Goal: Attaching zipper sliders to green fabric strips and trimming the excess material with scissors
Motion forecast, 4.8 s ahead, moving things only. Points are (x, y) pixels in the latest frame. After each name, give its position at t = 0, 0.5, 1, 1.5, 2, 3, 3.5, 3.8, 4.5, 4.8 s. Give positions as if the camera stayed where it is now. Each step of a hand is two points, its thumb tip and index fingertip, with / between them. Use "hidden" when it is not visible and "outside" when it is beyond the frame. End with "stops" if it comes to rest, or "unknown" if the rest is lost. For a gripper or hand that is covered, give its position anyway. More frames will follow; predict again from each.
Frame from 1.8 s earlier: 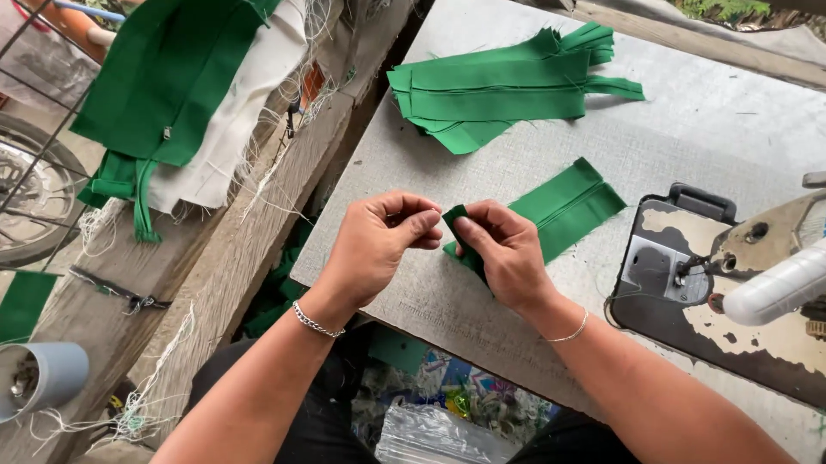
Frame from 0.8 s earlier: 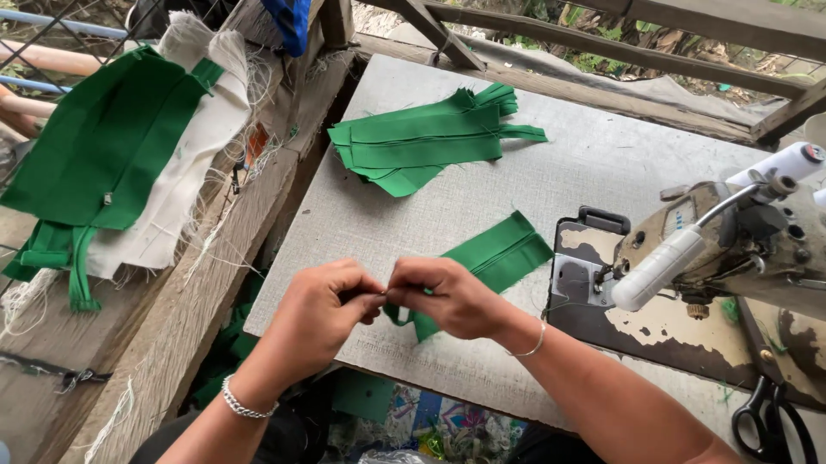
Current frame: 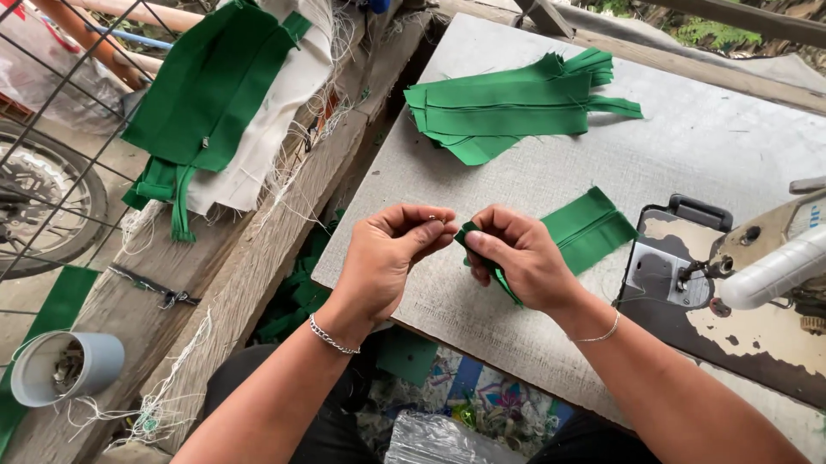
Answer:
green fabric zipper strip: (570, 237) (569, 237) (569, 239) (566, 237) (562, 239) (558, 255) (563, 250) (560, 251) (575, 256) (579, 256)
small metal zipper slider: (435, 219) (455, 235) (458, 238) (463, 240) (455, 252) (464, 228) (471, 233) (463, 224) (466, 221) (479, 212)
left hand: (444, 224)/(446, 216) (455, 237)/(449, 226) (457, 240)/(458, 234) (459, 240)/(463, 236) (452, 254)/(458, 244) (468, 234)/(465, 226) (469, 238)/(470, 227) (464, 228)/(465, 222) (467, 224)/(467, 219) (476, 217)/(476, 210)
right hand: (471, 237)/(468, 241) (467, 247)/(468, 245) (471, 245)/(473, 246) (473, 244)/(476, 249) (465, 257)/(462, 251) (473, 232)/(466, 238) (481, 233)/(472, 232) (469, 232)/(465, 231) (481, 229)/(474, 222) (487, 221)/(486, 215)

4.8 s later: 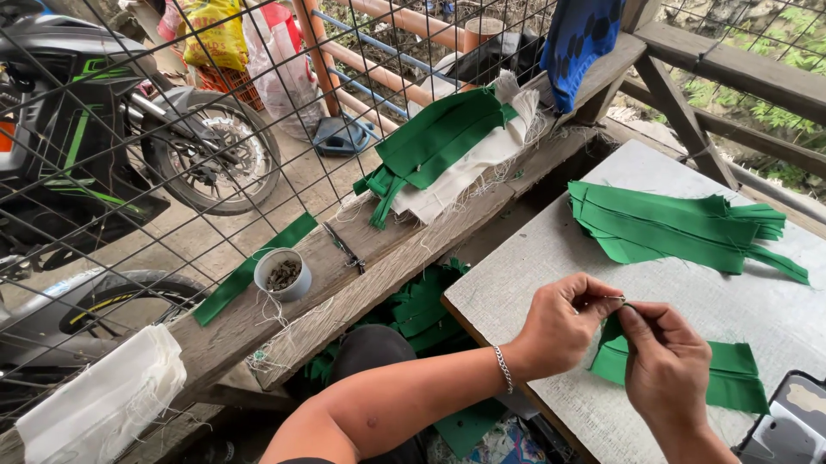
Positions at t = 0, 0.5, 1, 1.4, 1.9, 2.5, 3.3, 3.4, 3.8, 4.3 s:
green fabric zipper strip: (714, 376) (710, 371) (723, 373) (724, 371) (729, 373) (728, 373) (729, 371) (730, 373) (737, 376) (724, 373)
small metal zipper slider: (621, 300) (619, 301) (616, 302) (617, 302) (621, 305) (622, 304) (629, 312) (631, 313) (622, 311) (612, 307)
left hand: (616, 303)/(619, 297) (610, 295)/(612, 291) (610, 303)/(613, 295) (610, 306)/(615, 298) (612, 308)/(618, 302) (613, 306)/(619, 299) (621, 311)/(627, 306) (621, 312)/(627, 309) (617, 314)/(624, 320) (609, 307)/(614, 305)
right hand: (623, 311)/(624, 306) (618, 312)/(619, 303) (622, 314)/(624, 310) (622, 316)/(622, 315) (623, 314)/(623, 314) (619, 309)/(620, 307) (630, 319)/(628, 320) (629, 319)/(628, 320) (628, 321)/(629, 322) (623, 317)/(618, 313)

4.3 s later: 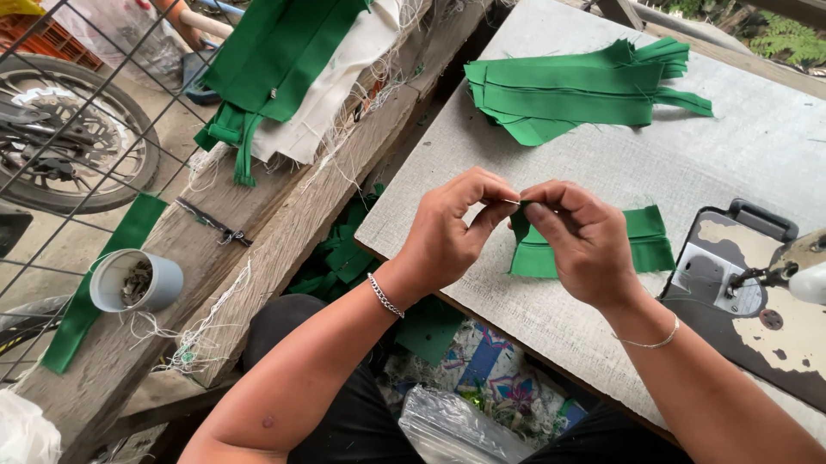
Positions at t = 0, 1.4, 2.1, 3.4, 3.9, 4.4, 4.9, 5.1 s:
green fabric zipper strip: (632, 241) (635, 242) (544, 252) (594, 246) (605, 257) (607, 251) stops
small metal zipper slider: (514, 202) (521, 210) (526, 204) hidden hidden (569, 345) (567, 348) (566, 352)
left hand: (511, 203)/(515, 199) (516, 210)/(523, 203) (517, 211)/(521, 202) (519, 319)/(517, 311) (537, 333)/(539, 330) (552, 340)/(549, 334) (540, 338)/(538, 333) (533, 339)/(532, 333)
right hand: (530, 207)/(525, 205) (533, 201)/(528, 204) (542, 199)/(543, 194) (542, 358)/(546, 334) (590, 361)/(593, 347) (585, 350)/(573, 343) (571, 356)/(578, 345) (569, 361)/(575, 355)

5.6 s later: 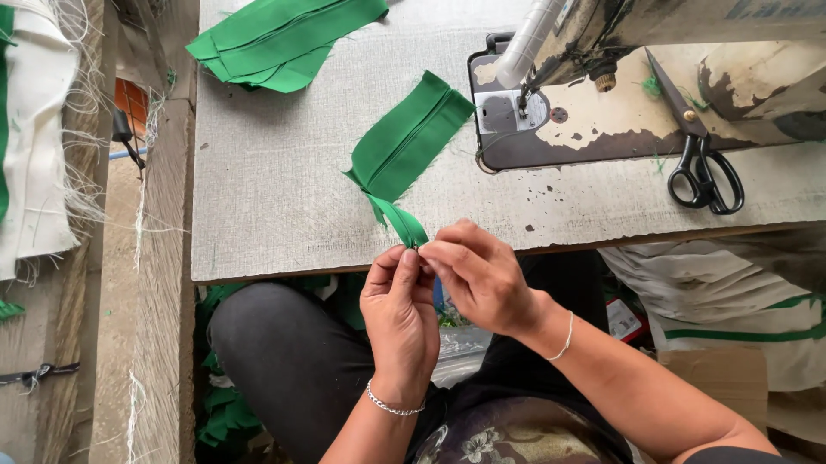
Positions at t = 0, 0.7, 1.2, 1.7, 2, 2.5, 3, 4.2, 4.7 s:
green fabric zipper strip: (399, 144) (396, 146) (397, 149) (393, 152) (389, 155) (388, 161) (378, 158) (385, 168) (389, 162)
small metal zipper slider: (418, 251) (426, 251) (434, 253) (435, 257) (431, 253) (415, 246) (399, 240) (417, 257) (406, 249)
left hand: (406, 254)/(406, 251) (414, 253)/(422, 251) (423, 249)/(427, 250) (429, 254)/(434, 262) (427, 253)/(431, 260) (426, 253)/(426, 256) (413, 250)/(413, 251) (420, 267)/(414, 270) (404, 252)/(401, 251)
right hand: (431, 252)/(417, 254) (438, 249)/(435, 245) (442, 248)/(441, 245) (439, 255)/(439, 253) (439, 248)/(437, 247) (409, 243)/(395, 245) (406, 239)/(398, 213) (428, 256)/(434, 257) (413, 244)/(415, 252)

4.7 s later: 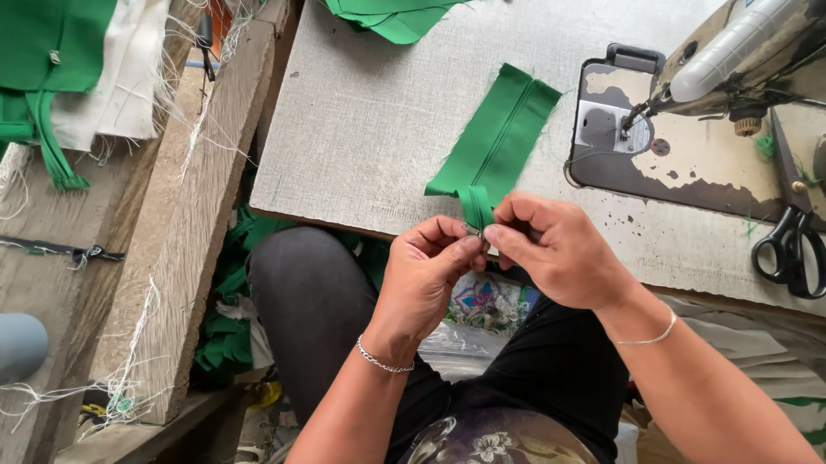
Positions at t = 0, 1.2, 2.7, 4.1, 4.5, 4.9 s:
green fabric zipper strip: (493, 144) (511, 145) (539, 124) stops
small metal zipper slider: (481, 237) (535, 233) (676, 123) (668, 128) (671, 130) (675, 127)
left hand: (477, 240)/(472, 237) (551, 240)/(539, 240) (679, 142)/(669, 145) (687, 143)/(677, 143) stops
right hand: (494, 234)/(492, 243) (553, 242)/(551, 249) (707, 134)/(709, 144) (691, 140)/(697, 144) (702, 138)/(702, 146) (710, 140)/(707, 152)

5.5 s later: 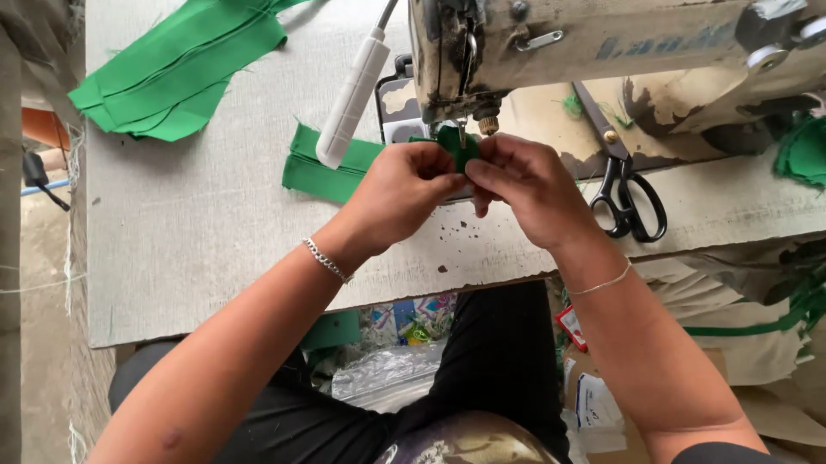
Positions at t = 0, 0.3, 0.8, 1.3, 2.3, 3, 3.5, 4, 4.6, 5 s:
green fabric zipper strip: (346, 174) (429, 150) (458, 163) (412, 199) (392, 228) (392, 228) (392, 228) (392, 228) (392, 228) (335, 225)
small metal zipper slider: (462, 137) (467, 140) (469, 136) (425, 200) hidden (370, 224) (370, 224) (370, 224) hidden hidden
left hand: (459, 184)/(459, 185) (478, 284)/(476, 285) (419, 206)/(416, 141) (349, 220)/(344, 183) (408, 325)/(416, 241) (435, 266)/(459, 214) unknown
right hand: (469, 171)/(467, 176) (497, 247)/(497, 267) (529, 268)/(539, 286) (543, 243)/(549, 248) (478, 305)/(503, 232) (415, 288)/(411, 247) (470, 265)/(462, 233) (424, 322)/(429, 240) (417, 278)/(420, 204) (410, 134)/(418, 133)

